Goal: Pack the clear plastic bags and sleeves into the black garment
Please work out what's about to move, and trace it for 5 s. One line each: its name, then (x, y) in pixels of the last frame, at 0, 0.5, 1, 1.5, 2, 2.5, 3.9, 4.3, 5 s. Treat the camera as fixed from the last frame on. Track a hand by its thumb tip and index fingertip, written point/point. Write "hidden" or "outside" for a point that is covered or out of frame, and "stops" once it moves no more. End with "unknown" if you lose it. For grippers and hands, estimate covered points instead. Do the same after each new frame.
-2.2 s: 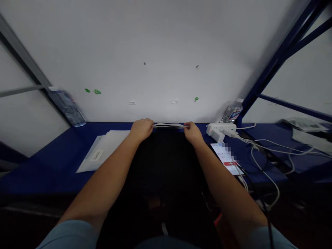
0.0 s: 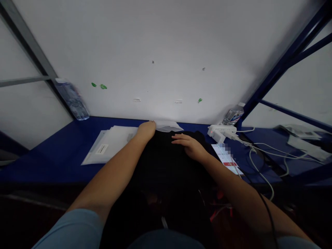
left hand: (150, 127)/(153, 126) (151, 131)/(153, 129) (160, 133)/(158, 130) (154, 129)/(154, 130) (154, 135)/(160, 134) (154, 136)/(161, 134) (163, 144)/(166, 136) (161, 162)/(171, 146) (138, 148)/(156, 141)
right hand: (187, 147)/(170, 144) (191, 156)/(171, 145) (181, 146)/(164, 143) (186, 149)/(169, 142) (169, 148)/(167, 135) (165, 151)/(162, 142) (195, 144)/(190, 132) (188, 152)/(188, 140) (176, 152)/(173, 140)

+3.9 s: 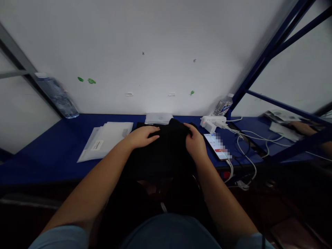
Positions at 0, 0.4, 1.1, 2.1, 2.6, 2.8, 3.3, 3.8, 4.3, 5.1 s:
left hand: (158, 136)/(161, 130) (158, 154)/(167, 138) (135, 143)/(152, 134) (155, 156)/(157, 136) (152, 142)/(153, 132) (151, 132)/(151, 125) (148, 130)/(149, 131) (148, 133)/(148, 136) (147, 123)/(148, 124) (159, 144)/(159, 135)
right hand: (189, 135)/(184, 124) (182, 142)/(182, 132) (172, 143)/(168, 133) (201, 138)/(200, 129) (181, 139)/(181, 132) (175, 133)/(175, 125) (174, 133)/(173, 132) (180, 134)/(176, 137) (179, 123)/(176, 122) (175, 138)/(176, 130)

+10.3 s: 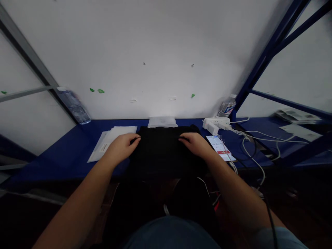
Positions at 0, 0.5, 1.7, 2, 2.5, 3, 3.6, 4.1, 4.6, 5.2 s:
left hand: (140, 139)/(142, 140) (153, 144)/(155, 136) (145, 147)/(152, 143) (144, 145)/(151, 142) (145, 145)/(151, 142) (145, 145)/(151, 141) (149, 149)/(152, 138) (146, 149)/(151, 141) stops
right hand: (180, 139)/(177, 141) (172, 134)/(172, 127) (199, 144)/(196, 134) (191, 140)/(185, 129) (170, 139)/(165, 131) (176, 138)/(177, 130) (177, 139)/(175, 127) (183, 136)/(187, 120) (154, 135)/(155, 127) (155, 148)/(153, 139)

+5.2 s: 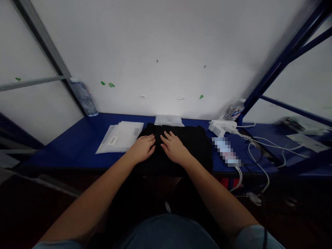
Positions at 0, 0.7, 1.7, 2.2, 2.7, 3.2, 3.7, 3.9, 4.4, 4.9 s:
clear plastic sleeve with barcode label: (120, 137) (118, 136) (123, 134) (130, 132) (139, 129) (146, 129) (152, 129) stops
left hand: (154, 146)/(157, 140) (139, 135)/(140, 132) (140, 132)/(139, 134) unknown
right hand: (161, 145)/(159, 136) (162, 155)/(156, 137) (170, 150)/(160, 136) (175, 144)/(162, 134) (173, 147)/(160, 137) (179, 135)/(175, 127) (187, 124)/(184, 117) (178, 130)/(175, 120) (166, 141)/(165, 136) (175, 129)/(173, 128)

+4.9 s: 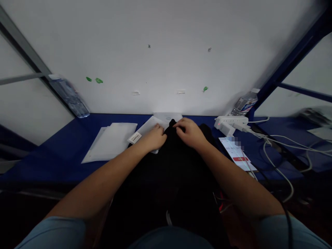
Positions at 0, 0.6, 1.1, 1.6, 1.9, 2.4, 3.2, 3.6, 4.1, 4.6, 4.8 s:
clear plastic sleeve with barcode label: (148, 132) (148, 132) (148, 131) (149, 132) (148, 132) (149, 131) (151, 131) (151, 131) (153, 132) (154, 131) (157, 131)
left hand: (164, 134)/(164, 131) (165, 127)/(165, 127) (167, 126)/(169, 125) (166, 127)/(169, 125) (166, 126)/(168, 125) (167, 125)/(169, 124) (165, 132)/(163, 127) (166, 131)/(165, 127) (164, 128)/(167, 126) (167, 128)/(168, 126) (168, 129)/(168, 125)
right hand: (174, 130)/(171, 129) (173, 132)/(169, 126) (174, 135)/(166, 130) (172, 133)/(174, 136) (173, 127)/(173, 128) (173, 135)/(169, 130) (177, 145)/(168, 141) (178, 140)/(167, 142) (169, 141)/(167, 141) (169, 136)/(164, 137) (165, 145)/(160, 147)

